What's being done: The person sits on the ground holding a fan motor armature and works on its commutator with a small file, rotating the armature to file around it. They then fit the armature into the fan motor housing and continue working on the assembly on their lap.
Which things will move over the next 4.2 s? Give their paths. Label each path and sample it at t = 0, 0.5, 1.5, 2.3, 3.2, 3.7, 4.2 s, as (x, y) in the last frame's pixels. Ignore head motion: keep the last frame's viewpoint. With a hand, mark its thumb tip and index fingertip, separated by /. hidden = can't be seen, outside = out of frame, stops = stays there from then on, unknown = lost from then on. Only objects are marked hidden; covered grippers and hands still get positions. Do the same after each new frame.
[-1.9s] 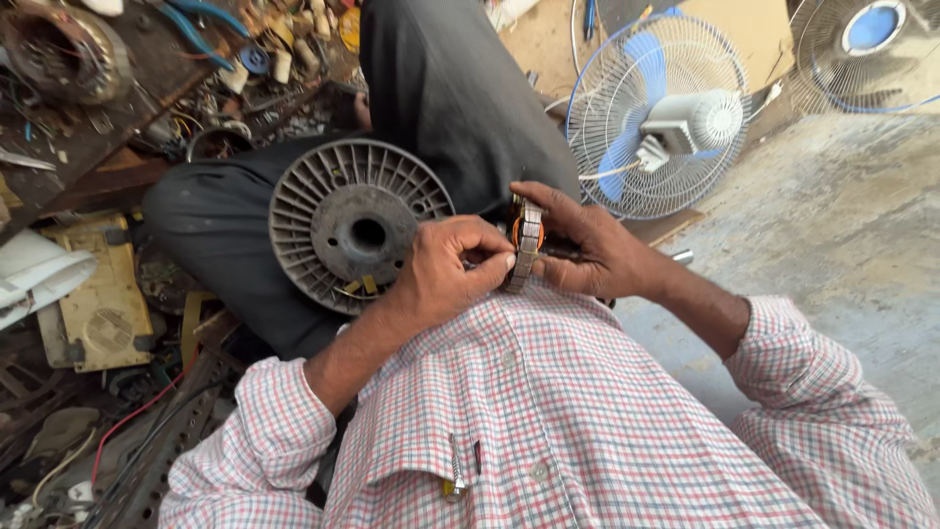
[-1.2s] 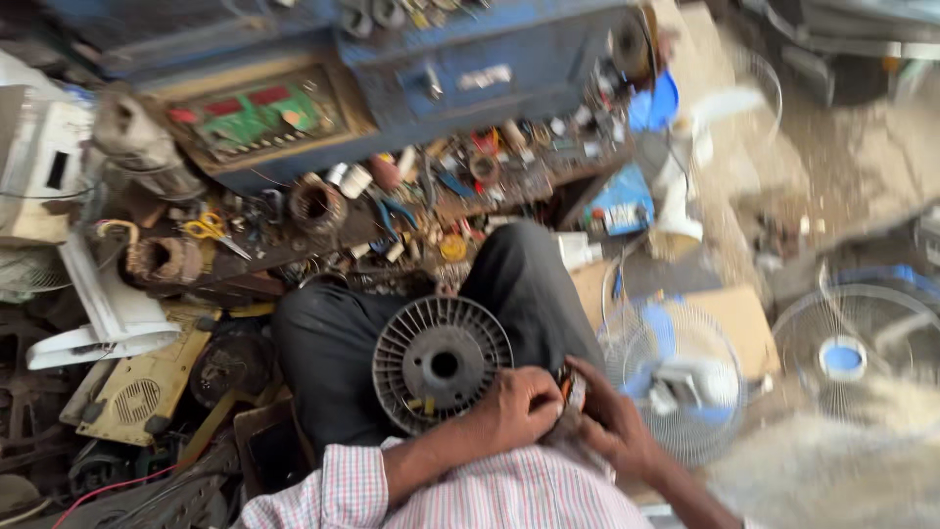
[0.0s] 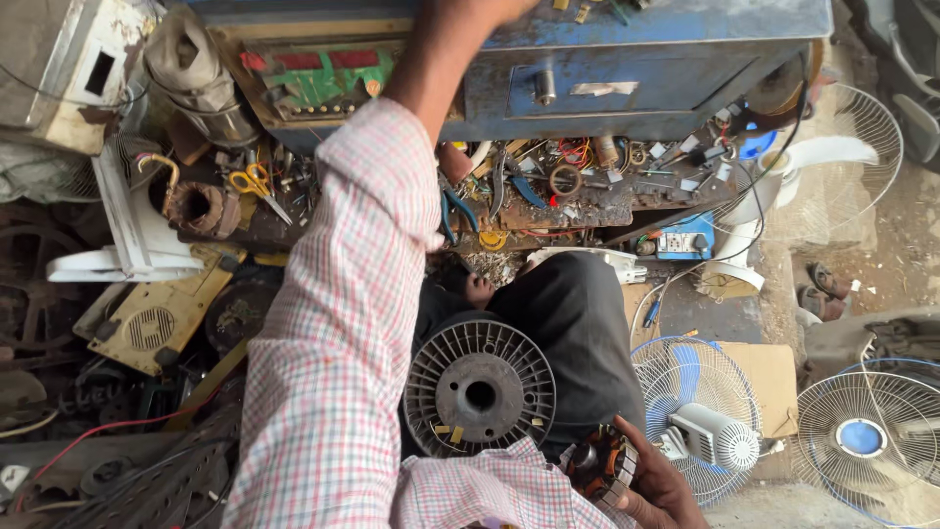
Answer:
fan motor armature with copper windings: (604, 464) (611, 461) (620, 446) (605, 443) (590, 472) (568, 478) (566, 475)
small flat metal file: hidden hidden hidden hidden (373, 409) (518, 463) (566, 475)
right hand: (609, 481)/(609, 410) (624, 488)/(625, 416) (631, 458)/(631, 389) (619, 463)/(621, 391) (592, 518)/(589, 417) (585, 500)/(573, 417) (606, 475)/(571, 422)

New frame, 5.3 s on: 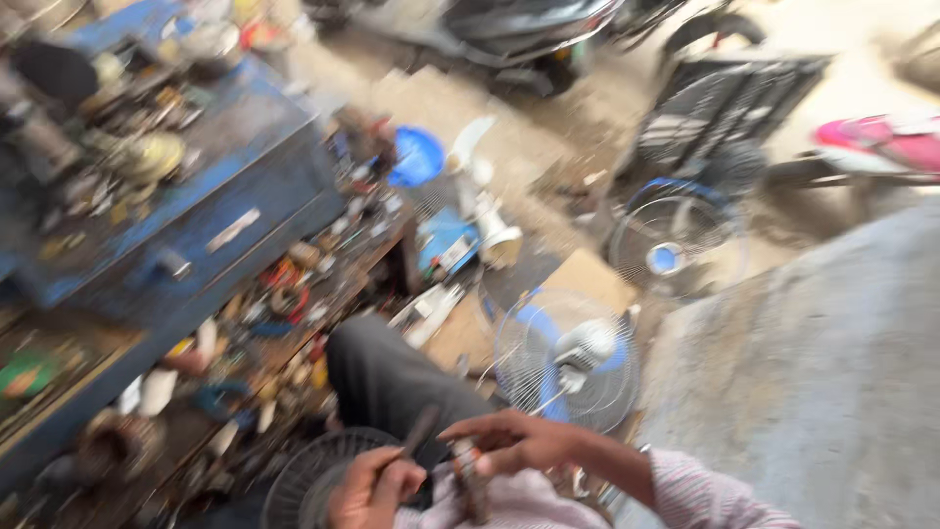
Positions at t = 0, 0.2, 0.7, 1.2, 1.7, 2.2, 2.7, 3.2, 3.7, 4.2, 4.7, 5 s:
fan motor armature with copper windings: (470, 482) (462, 472) (470, 481) (472, 478) (473, 487) (475, 490) (474, 492) (473, 488) (473, 485) (475, 493) (477, 499) (480, 502)
small flat metal file: (417, 435) (421, 446) (462, 479) (466, 470) (470, 461) (449, 471) hidden hidden (470, 495) (446, 499) stops
left hand: (410, 453)/(409, 445) (441, 415)/(441, 415) (448, 486)/(450, 474) outside (464, 466)/(461, 459) (435, 480)/(437, 469) (462, 497)/(456, 496) (452, 498)/(456, 490) (462, 500)/(458, 497) (463, 506)/(463, 502) (471, 509)/(468, 504) (469, 518)/(466, 515)
right hand: (481, 469)/(444, 438) (477, 476)/(442, 433) (480, 480)/(440, 445) (479, 473)/(443, 439) (484, 482)/(441, 447) (494, 487)/(451, 451) (495, 495)/(446, 453) (484, 485)/(448, 451) (494, 495)/(449, 451) (494, 499)/(447, 453) (494, 507)/(449, 454) (498, 509)/(455, 461)

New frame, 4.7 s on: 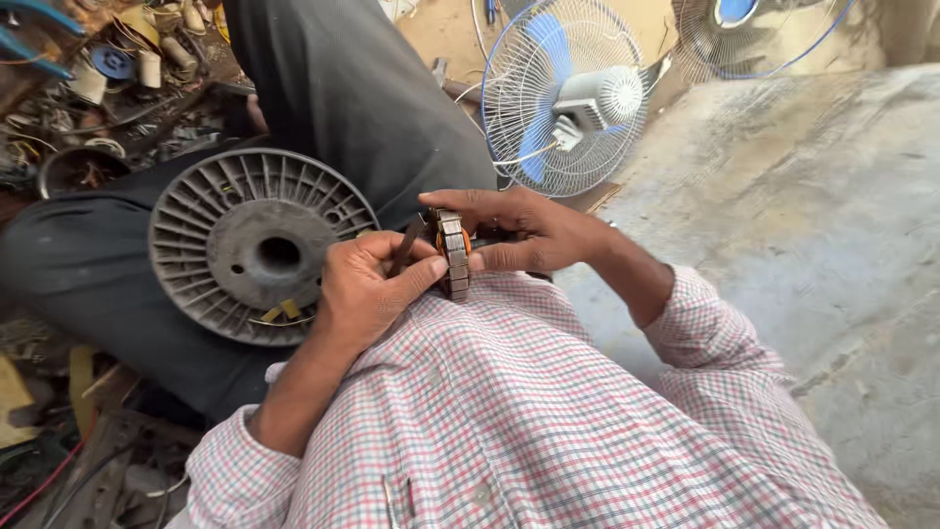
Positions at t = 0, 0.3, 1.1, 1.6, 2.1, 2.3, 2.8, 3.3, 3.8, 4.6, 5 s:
fan motor armature with copper windings: (452, 254) (452, 253) (433, 235) (431, 240) (434, 235) (436, 233) (443, 245) (447, 250) (450, 253) (449, 244) (457, 255)
small flat metal file: (407, 245) (407, 244) (388, 216) (394, 219) (401, 215) (389, 211) (431, 260) (444, 264) hidden hidden (423, 253)
left hand: (442, 263)/(438, 254) (434, 266)/(430, 260) (432, 219)/(428, 217) (426, 228)/(423, 228) (428, 226)/(423, 230) (410, 218)/(416, 211) (398, 271)/(404, 253) (422, 269)/(420, 258) (426, 265)/(418, 269) (435, 288)/(434, 271) (447, 274)/(441, 266)
right hand: (473, 270)/(426, 192) (474, 267)/(429, 199) (450, 238)/(407, 181) (447, 240)/(411, 188) (467, 243)/(415, 181) (461, 241)/(414, 178) (470, 241)/(424, 189) (476, 263)/(423, 196) (474, 261)/(430, 201) (472, 256)/(426, 197) (478, 270)/(432, 202)

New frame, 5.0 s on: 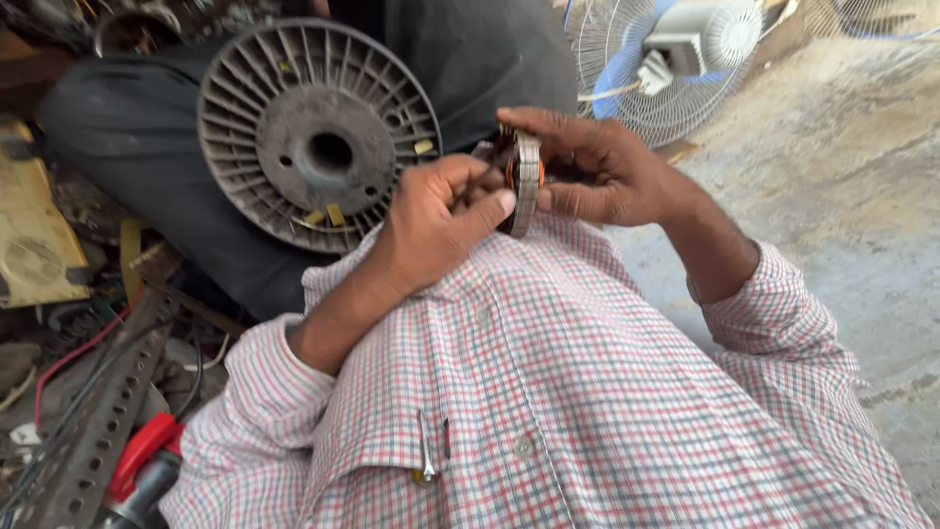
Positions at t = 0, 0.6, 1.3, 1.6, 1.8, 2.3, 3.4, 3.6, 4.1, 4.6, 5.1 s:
left hand: (505, 202)/(500, 193) (501, 204)/(499, 194) (495, 204)/(498, 185) (500, 199)/(498, 192) (496, 204)/(485, 213) (402, 161)/(403, 152) (498, 183)/(494, 188) (497, 192)/(493, 194) (486, 198)/(473, 206) (507, 198)/(501, 194) (504, 209)/(497, 206)
right hand: (542, 203)/(506, 116) (541, 212)/(511, 122) (550, 198)/(513, 110) (557, 180)/(513, 115) (547, 206)/(508, 123) (564, 178)/(533, 108) (546, 185)/(516, 117) (543, 189)/(514, 121) (551, 172)/(518, 119) (544, 202)/(514, 125) (535, 214)/(508, 130)

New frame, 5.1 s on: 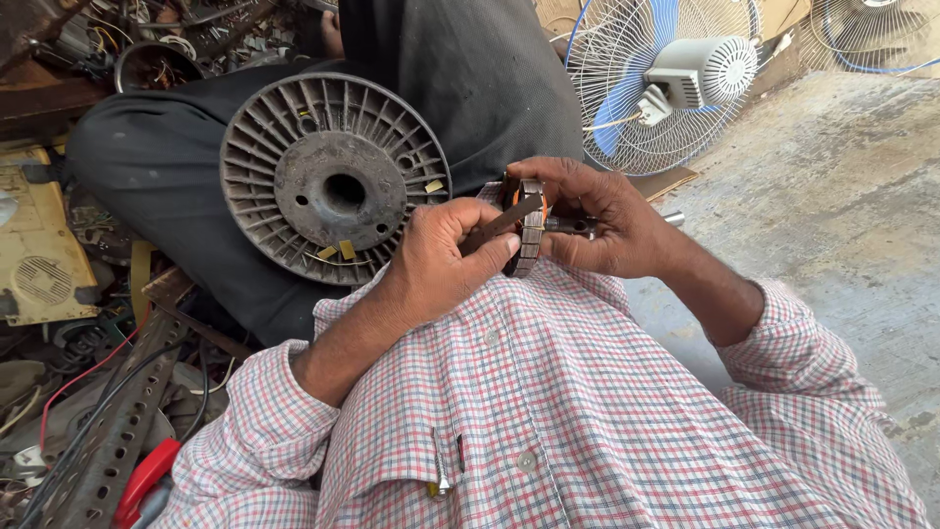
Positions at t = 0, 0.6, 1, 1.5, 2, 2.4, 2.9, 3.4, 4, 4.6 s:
small flat metal file: (501, 223) (455, 172) hidden hidden hidden (464, 206) (508, 217) (500, 226) (525, 223) (510, 220)
left hand: (511, 244)/(504, 241) (448, 200)/(457, 181) (501, 225)/(494, 228) (500, 221)/(491, 234) (503, 228)/(491, 231) (457, 212)/(464, 203) (519, 233)/(517, 225) (500, 231)/(502, 220) (495, 221)/(493, 235) (503, 233)/(501, 221)
right hand: (541, 250)/(516, 170) (558, 224)/(527, 162) (543, 234)/(520, 172) (552, 242)/(524, 172) (546, 232)/(519, 174) (553, 228)/(524, 171) (548, 245)/(536, 143) (548, 251)/(523, 138) (554, 237)/(522, 151) (547, 239)/(521, 155)

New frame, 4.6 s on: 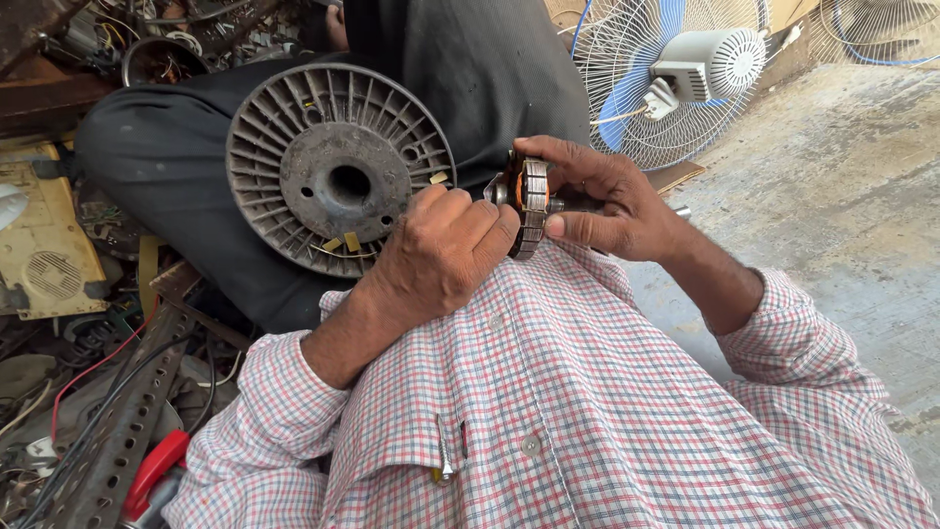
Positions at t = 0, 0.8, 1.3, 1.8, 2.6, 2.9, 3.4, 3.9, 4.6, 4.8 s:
small flat metal file: (514, 212) (495, 210) (516, 217) (511, 216) (502, 215) (532, 220) hidden hidden (505, 202) (506, 201)
left hand: (507, 225)/(505, 213) (500, 220)/(499, 210) (521, 227)/(514, 226) (504, 241)/(501, 229) (494, 223)/(489, 212) (511, 212)/(497, 219) (510, 215)/(494, 230) (507, 223)/(501, 214) (509, 216)/(507, 201) (518, 225)/(513, 216)
right hand: (550, 231)/(525, 147) (555, 238)/(527, 149) (546, 239)/(530, 149) (570, 230)/(533, 146) (558, 226)/(531, 143) (557, 225)/(535, 143) stops

